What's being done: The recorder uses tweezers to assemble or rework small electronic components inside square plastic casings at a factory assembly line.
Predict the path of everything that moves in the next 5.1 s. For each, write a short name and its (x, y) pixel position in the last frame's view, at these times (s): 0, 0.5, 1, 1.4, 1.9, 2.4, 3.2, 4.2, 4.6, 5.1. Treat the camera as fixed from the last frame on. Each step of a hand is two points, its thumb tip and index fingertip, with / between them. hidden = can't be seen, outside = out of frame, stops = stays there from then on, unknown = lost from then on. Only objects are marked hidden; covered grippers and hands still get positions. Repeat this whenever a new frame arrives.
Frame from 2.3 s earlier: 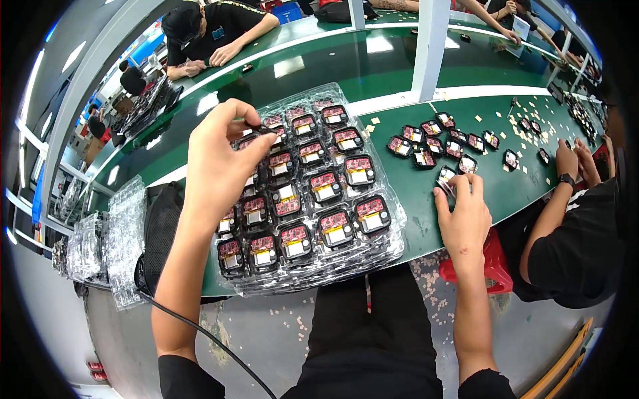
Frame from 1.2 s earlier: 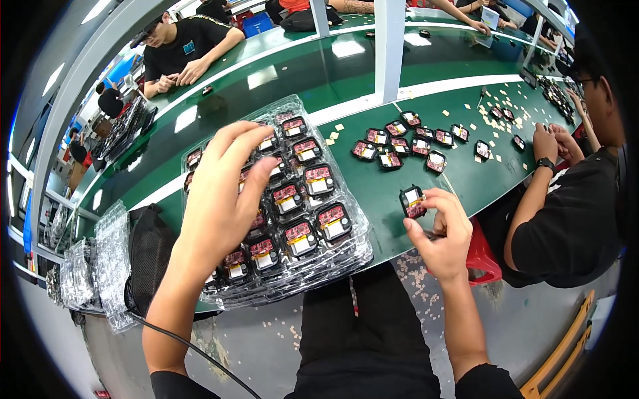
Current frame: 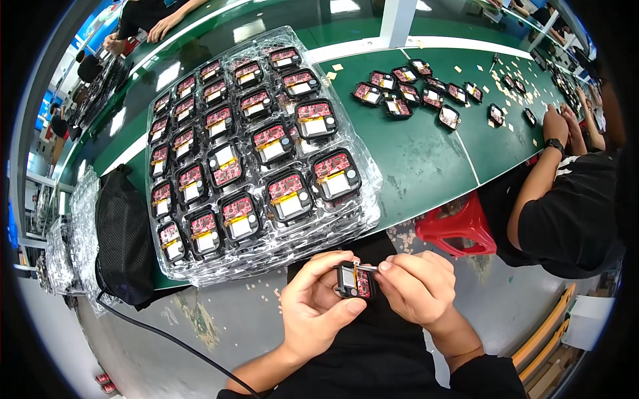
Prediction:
black square casing with red circuit board: (354, 281) (358, 282) (359, 281) (357, 287) (197, 160) (239, 51) (246, 52) (242, 47) (242, 49) (242, 54)
black square casing with red circuit board: (448, 118) (448, 118) (448, 118) (448, 118) (451, 117) (445, 123) (435, 138) (437, 138) (440, 138) (396, 287)
metal tweezers: (368, 267) (369, 269) (370, 268) (366, 273) (446, 132) (445, 137) (446, 148) (447, 147) (453, 155) (440, 303)
left hand: (363, 305)/(346, 253) (368, 303)/(352, 254) (367, 301)/(353, 254) (367, 309)/(347, 257) (222, 180)/(170, 125) (251, 55)/(232, 51) (255, 60)/(250, 56) (248, 57)/(247, 45) (257, 46)/(264, 24) (393, 317)/(385, 252)
right hand: (378, 269)/(383, 262) (376, 273)/(384, 266) (376, 270)/(384, 262) (374, 272)/(380, 263) (435, 141)/(454, 124) (435, 143)/(449, 133) (435, 147)/(449, 144) (435, 146)/(450, 142) (439, 151)/(454, 149) (388, 317)/(421, 280)

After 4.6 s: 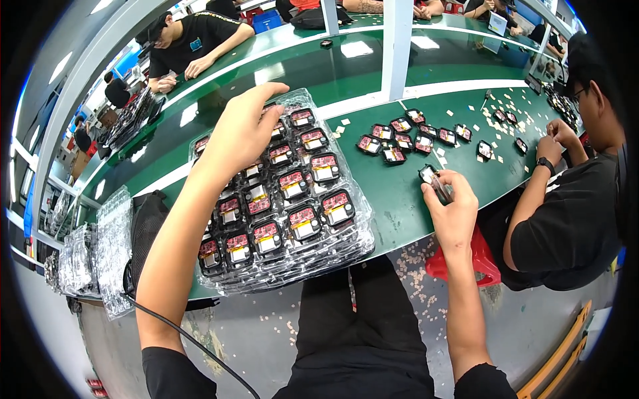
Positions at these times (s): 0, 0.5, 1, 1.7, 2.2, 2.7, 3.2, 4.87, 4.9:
black square casing with red circuit board: (429, 177) (384, 288) (350, 290) stops
metal tweezers: (441, 191) (424, 309) (365, 294) (362, 294) (365, 293) stops
left hand: (280, 109)/(285, 90) (383, 320)/(376, 267) (346, 311)/(340, 278) (347, 317)/(337, 283) (352, 316)/(340, 284) stops
right hand: (429, 188)/(442, 185) (380, 321)/(406, 289) (374, 300)/(375, 287) (375, 299)/(372, 287) (374, 298)/(374, 287) stops

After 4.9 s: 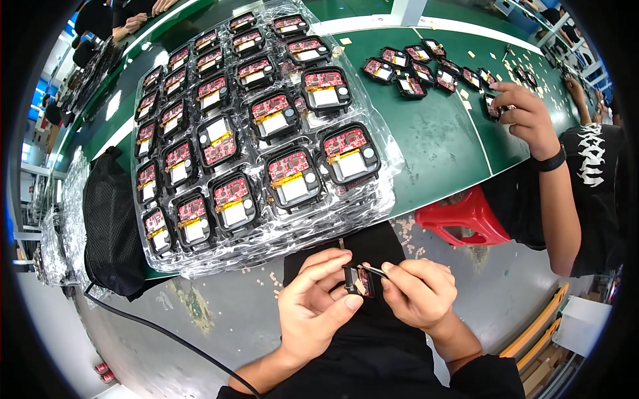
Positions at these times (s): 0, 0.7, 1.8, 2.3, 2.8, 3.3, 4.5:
black square casing with red circuit board: (359, 280) (360, 280) (358, 279) (358, 280) (352, 282) (348, 293) (253, 13)
black square casing with red circuit board: (410, 87) (410, 87) (410, 87) (410, 87) (410, 87) (410, 87) (403, 104)
metal tweezers: (374, 270) (373, 270) (368, 272) (367, 273) (362, 274) (389, 272) hidden
left hand: (357, 300)/(345, 257) (359, 298)/(348, 256) (356, 300)/(342, 256) (357, 301)/(343, 257) (352, 302)/(343, 258) (335, 317)/(331, 260) (272, 26)/(251, 1)
right hand: (382, 277)/(386, 264) (384, 275)/(386, 265) (377, 280)/(379, 267) (377, 282)/(378, 270) (375, 285)/(376, 273) (388, 277)/(393, 261) (403, 119)/(414, 104)

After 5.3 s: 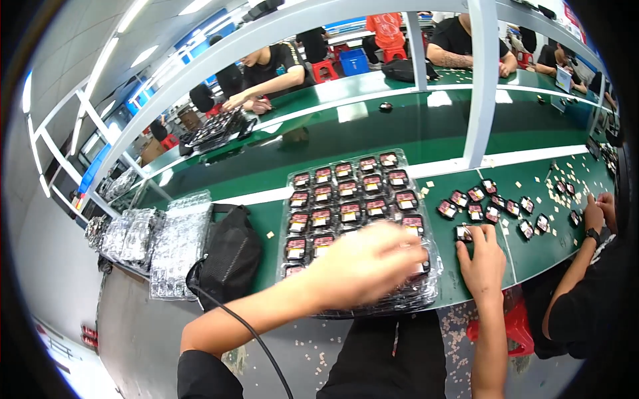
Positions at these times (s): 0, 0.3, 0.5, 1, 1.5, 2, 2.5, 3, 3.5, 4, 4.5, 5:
black square casing with red circuit board: (464, 233) (468, 234) (470, 233) (469, 233) (467, 233) (467, 234) (464, 233) (466, 233) (466, 240) (464, 287) (419, 343) (403, 340)
metal tweezers: hidden hidden hidden hidden hidden hidden hidden hidden hidden (477, 304) (444, 360) (435, 347)
clear plastic compartment tray: (181, 249) (181, 249) (181, 249) (181, 249) (176, 243) (153, 155) (349, 232) (354, 219) (357, 228) stops
left hand: (409, 274)/(420, 255) (294, 396)/(303, 391) (200, 312)/(205, 307) (193, 300)/(190, 291) (149, 273)/(147, 273) (97, 259)/(99, 251) (246, 205)/(246, 209) (281, 173)/(283, 177) (182, 218)/(177, 196) (311, 358)/(310, 353) (397, 349)/(418, 323) (410, 355)/(399, 338)
right hand: (463, 244)/(472, 232) (473, 244)/(479, 231) (474, 242)/(480, 228) (475, 241)/(480, 225) (472, 242)/(478, 228) (470, 243)/(480, 221) (462, 244)/(470, 230) (463, 243)/(472, 229) (457, 246)/(471, 238) (459, 302)/(473, 283) (408, 367)/(429, 340) (397, 362)/(415, 348)

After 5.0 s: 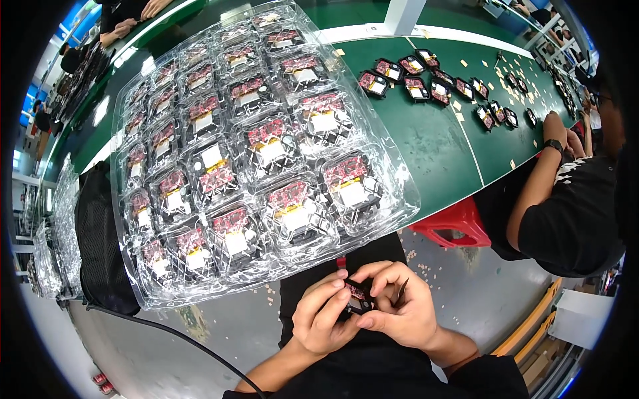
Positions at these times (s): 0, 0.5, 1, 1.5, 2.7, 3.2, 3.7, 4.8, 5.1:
black square casing with red circuit board: (356, 298) (349, 289) (350, 291) (349, 290) (351, 296) (171, 362) (156, 265) (150, 268) (150, 268)
black square casing with red circuit board: (373, 83) (373, 83) (373, 83) (373, 83) (373, 83) (373, 83) (373, 83) (423, 201) (375, 302)
metal tweezers: (401, 290) (382, 283) (367, 281) (373, 281) (365, 285) (415, 271) (431, 248) (444, 232) (413, 320)
left hand: (368, 301)/(348, 291) (354, 313)/(332, 264) (351, 314)/(334, 263) (349, 310)/(335, 261) (360, 316)/(337, 265) (232, 357)/(164, 379) (192, 273)/(167, 257) (363, 333)/(362, 304) (339, 298)/(375, 274)
right hand: (356, 322)/(373, 295) (373, 298)/(383, 259) (383, 286)/(385, 281) (383, 285)/(387, 277) (375, 289)/(381, 285) (405, 271)/(413, 261) (421, 251)/(430, 241) (415, 225)/(437, 210) (384, 311)/(393, 287)

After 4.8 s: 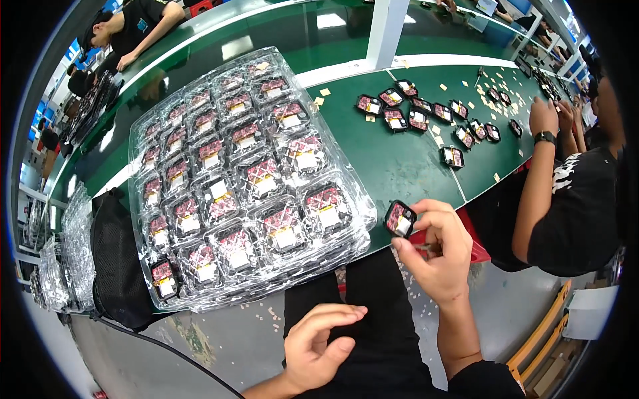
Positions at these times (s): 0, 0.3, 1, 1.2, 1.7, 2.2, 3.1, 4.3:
black square casing with red circuit board: (400, 219) (361, 311) (350, 306) (348, 304) (346, 313) (337, 313) (354, 313) (348, 306)
metal tweezers: (426, 246) (401, 329) (390, 325) (387, 326) (389, 336) (382, 295) (368, 307) (366, 297)
left hand: (352, 340)/(351, 315) (329, 309)/(365, 289) (342, 330)/(341, 280) (339, 329)/(340, 280) (308, 319)/(343, 282) (320, 328)/(337, 292) (351, 335)/(349, 293) (349, 328)/(339, 289)
right hand: (399, 242)/(417, 227) (374, 322)/(379, 298) (352, 332)/(374, 299) (351, 329)/(371, 299) (353, 334)/(370, 309) (370, 318)/(374, 288) (393, 311)/(386, 301) (377, 303)/(378, 292)

